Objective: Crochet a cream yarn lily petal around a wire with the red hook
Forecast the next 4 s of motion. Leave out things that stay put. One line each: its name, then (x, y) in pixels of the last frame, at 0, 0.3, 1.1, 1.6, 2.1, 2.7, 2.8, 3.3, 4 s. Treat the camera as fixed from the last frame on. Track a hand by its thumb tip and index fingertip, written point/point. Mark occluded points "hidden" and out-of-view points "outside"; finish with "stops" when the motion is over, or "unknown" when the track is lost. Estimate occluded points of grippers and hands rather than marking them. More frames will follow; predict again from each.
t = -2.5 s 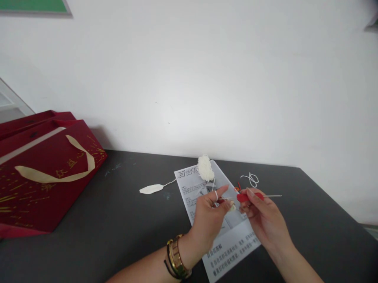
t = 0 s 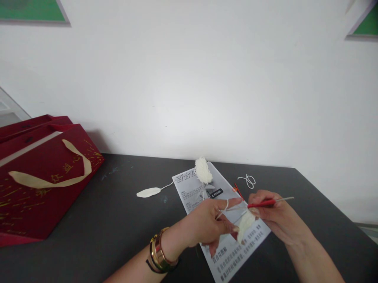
red-handled crochet hook: (262, 204) (258, 204) (246, 203) (249, 205) (251, 201) (251, 202) (250, 202) (250, 199) (256, 210)
cream crochet petal on wire: (245, 224) (239, 219) (231, 213) (234, 215) (232, 212) (233, 213) (232, 213) (229, 214) (218, 207)
left hand: (240, 234)/(242, 199) (247, 237)/(244, 197) (240, 217)/(235, 194) (241, 216)/(234, 193) (237, 216)/(236, 195) (240, 213)/(234, 192) (240, 213)/(233, 190) (237, 213)/(227, 186) (226, 197)/(211, 171)
right hand: (251, 210)/(256, 206) (246, 209)/(251, 205) (236, 203)/(235, 202) (234, 209)/(236, 205) (241, 202)/(238, 204) (240, 204)/(239, 205) (239, 203)/(239, 205) (240, 203)/(239, 203) (247, 208)/(242, 202)

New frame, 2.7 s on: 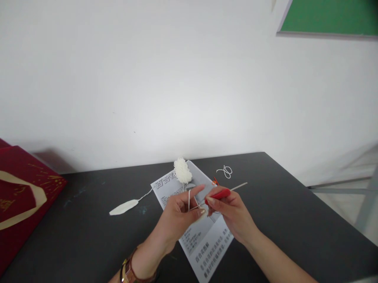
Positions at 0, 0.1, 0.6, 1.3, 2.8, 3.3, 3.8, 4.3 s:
red-handled crochet hook: (219, 195) (218, 195) (218, 192) (222, 202) (218, 201) (219, 202) (217, 201) (220, 203)
cream crochet petal on wire: (203, 210) (203, 210) (202, 211) (190, 208) (199, 216) (199, 218) (193, 217) (199, 233)
left hand: (208, 208)/(205, 188) (209, 209)/(204, 186) (208, 209)/(201, 183) (195, 196)/(183, 172) (204, 217)/(200, 181) (199, 221)/(198, 180) (197, 207)/(200, 187) (176, 222)/(177, 222)
right hand: (209, 199)/(209, 200) (208, 199)/(209, 201) (209, 198)/(209, 198) (216, 202)/(210, 197) (206, 208)/(206, 201) (206, 209)/(206, 203) (204, 208)/(204, 202) (209, 214)/(210, 208)

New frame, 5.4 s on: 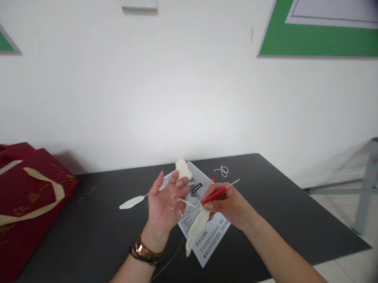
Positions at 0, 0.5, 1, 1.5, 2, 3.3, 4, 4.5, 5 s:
red-handled crochet hook: (214, 195) (214, 189) (222, 181) (224, 189) (225, 189) (213, 189) (212, 190) (214, 187) (213, 184)
cream crochet petal on wire: (197, 228) (199, 216) (205, 196) (210, 199) (211, 202) (192, 189) stops
left hand: (167, 174)/(179, 175) (173, 172)/(174, 201) (203, 187)/(205, 166) (215, 198)/(195, 174) (217, 202)/(202, 172) (198, 182)/(183, 170) (197, 184)/(182, 172) (199, 184)/(184, 170) (200, 185)/(181, 169)
right hand: (204, 207)/(204, 203) (205, 199)/(206, 195) (214, 186)/(215, 182) (214, 196)/(216, 193) (215, 196)/(216, 194) (202, 190)/(203, 187) (200, 191)/(201, 189) (202, 186)/(202, 186) (209, 182)/(207, 182)

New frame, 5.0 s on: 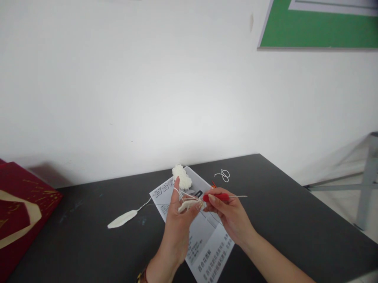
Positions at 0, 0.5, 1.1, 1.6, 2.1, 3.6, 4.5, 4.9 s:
right hand: (210, 196)/(209, 195) (216, 191)/(213, 189) (216, 192)/(212, 191) (215, 192)/(211, 191) (216, 191)/(211, 191) (216, 192)/(211, 193) (209, 196)/(207, 194) (209, 196)/(207, 194)

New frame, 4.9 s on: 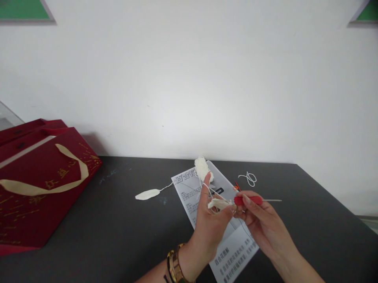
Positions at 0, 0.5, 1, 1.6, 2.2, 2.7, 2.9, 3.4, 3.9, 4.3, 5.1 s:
red-handled crochet hook: (248, 200) (248, 200) (246, 204) (253, 199) (259, 200) (258, 203) (263, 199) (276, 199) (268, 204) (260, 204) (277, 194)
cream crochet petal on wire: (220, 204) (218, 203) (218, 203) (226, 204) (228, 207) (224, 206) (222, 206) (220, 206) (229, 212) (239, 224) (228, 213)
left hand: (237, 204)/(208, 176) (238, 205)/(207, 173) (235, 204)/(208, 175) (238, 205)/(212, 177) (240, 208)/(213, 178) (239, 207)/(213, 177) (239, 207)/(209, 175) (239, 205)/(205, 172) (251, 217)/(212, 175) (264, 234)/(225, 183) (254, 222)/(218, 178)
right hand: (244, 196)/(240, 194) (244, 197)/(240, 194) (234, 208)/(236, 198) (244, 200)/(242, 194) (251, 202)/(248, 198) (251, 202)/(246, 201) (259, 196)/(252, 197) (267, 193)/(263, 196) (257, 195)/(246, 191) (246, 206)/(248, 203) (273, 188)/(254, 177)

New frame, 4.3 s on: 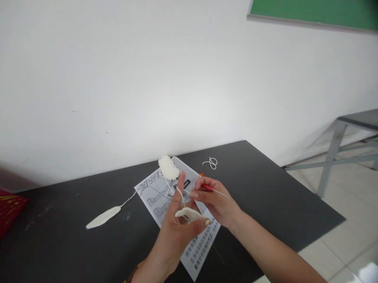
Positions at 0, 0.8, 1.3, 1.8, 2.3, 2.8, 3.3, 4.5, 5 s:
red-handled crochet hook: (206, 188) (219, 174) (231, 196) (228, 199) (229, 199) (215, 196) (204, 192) (209, 186) (215, 183)
cream crochet petal on wire: (191, 214) (179, 207) (165, 201) (167, 201) (167, 201) (170, 201) (175, 199) (165, 201) (166, 203)
left hand: (208, 215)/(180, 178) (198, 209)/(171, 174) (183, 198)/(177, 195) (184, 199)/(178, 196) (186, 199)/(179, 196) (185, 196)/(177, 183) unknown
right hand: (193, 195)/(198, 190) (213, 171)/(202, 164) (224, 192)/(214, 194) (219, 194)/(210, 196) (222, 196)/(212, 197) (203, 198)/(198, 195) (189, 197)/(189, 189) (205, 183)/(205, 187) (208, 178)/(213, 186)

